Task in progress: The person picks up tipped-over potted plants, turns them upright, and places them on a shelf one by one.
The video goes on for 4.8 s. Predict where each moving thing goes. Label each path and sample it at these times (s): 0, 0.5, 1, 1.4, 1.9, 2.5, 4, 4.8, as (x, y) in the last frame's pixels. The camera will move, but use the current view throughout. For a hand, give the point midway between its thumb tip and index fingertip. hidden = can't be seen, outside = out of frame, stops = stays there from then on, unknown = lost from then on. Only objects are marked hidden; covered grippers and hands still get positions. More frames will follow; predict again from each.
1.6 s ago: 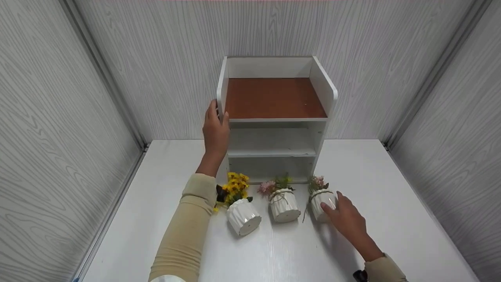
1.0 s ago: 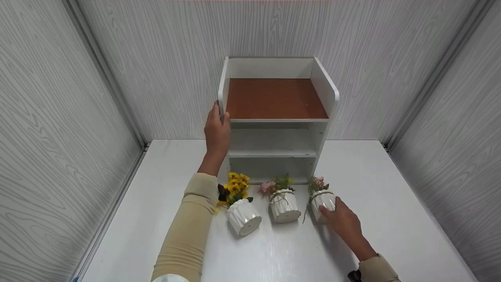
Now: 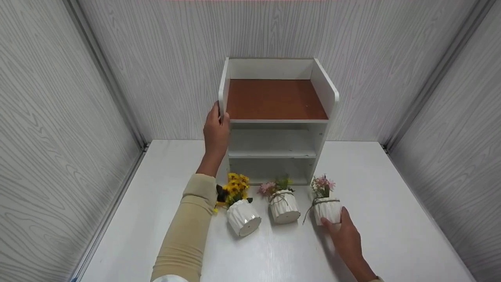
white pot with pink flowers: (326, 208) (331, 216) (332, 220) (329, 218) (326, 215) (327, 216) (328, 214) (326, 189)
right hand: (330, 208) (334, 220) (332, 222) (330, 219) (326, 215) (330, 209) (324, 205) (323, 180)

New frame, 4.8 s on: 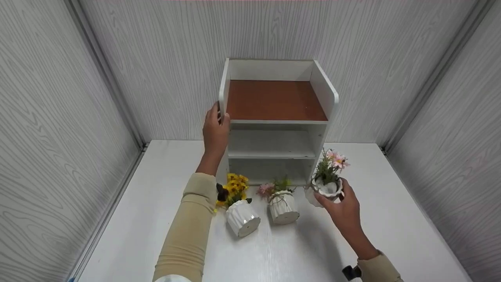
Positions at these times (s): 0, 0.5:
white pot with pink flowers: (326, 190) (313, 166)
right hand: (323, 181) (310, 160)

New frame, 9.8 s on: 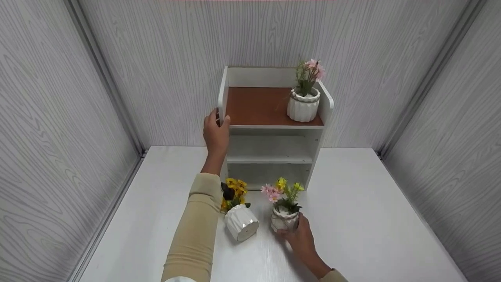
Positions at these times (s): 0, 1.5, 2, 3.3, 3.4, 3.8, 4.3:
white pot with pink and yellow flowers: (285, 216) (284, 219) (284, 219) (284, 219) (285, 218) (286, 214) (287, 199)
right hand: (284, 216) (296, 210) (286, 206) (282, 208) (282, 208) (284, 204) (285, 189)

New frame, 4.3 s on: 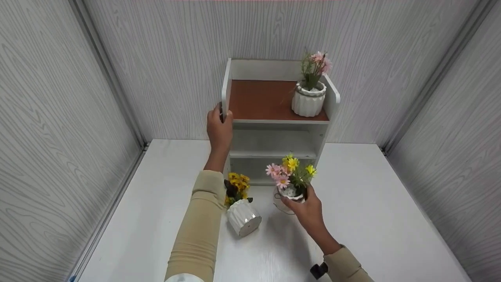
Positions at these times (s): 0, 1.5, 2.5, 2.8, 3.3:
white pot with pink and yellow flowers: (290, 195) (282, 134) (279, 106) (277, 102) (274, 99)
right hand: (288, 184) (282, 120) (278, 93) (277, 90) (273, 85)

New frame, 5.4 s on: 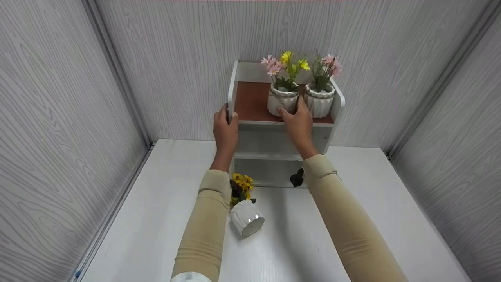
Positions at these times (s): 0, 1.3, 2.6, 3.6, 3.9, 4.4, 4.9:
white pot with yellow sunflowers: (246, 215) (246, 215) (245, 214) (260, 226) (263, 232) (260, 225) (257, 217)
right hand: (286, 97) (263, 173) (246, 210) (263, 225) (265, 230) (263, 222) (259, 212)

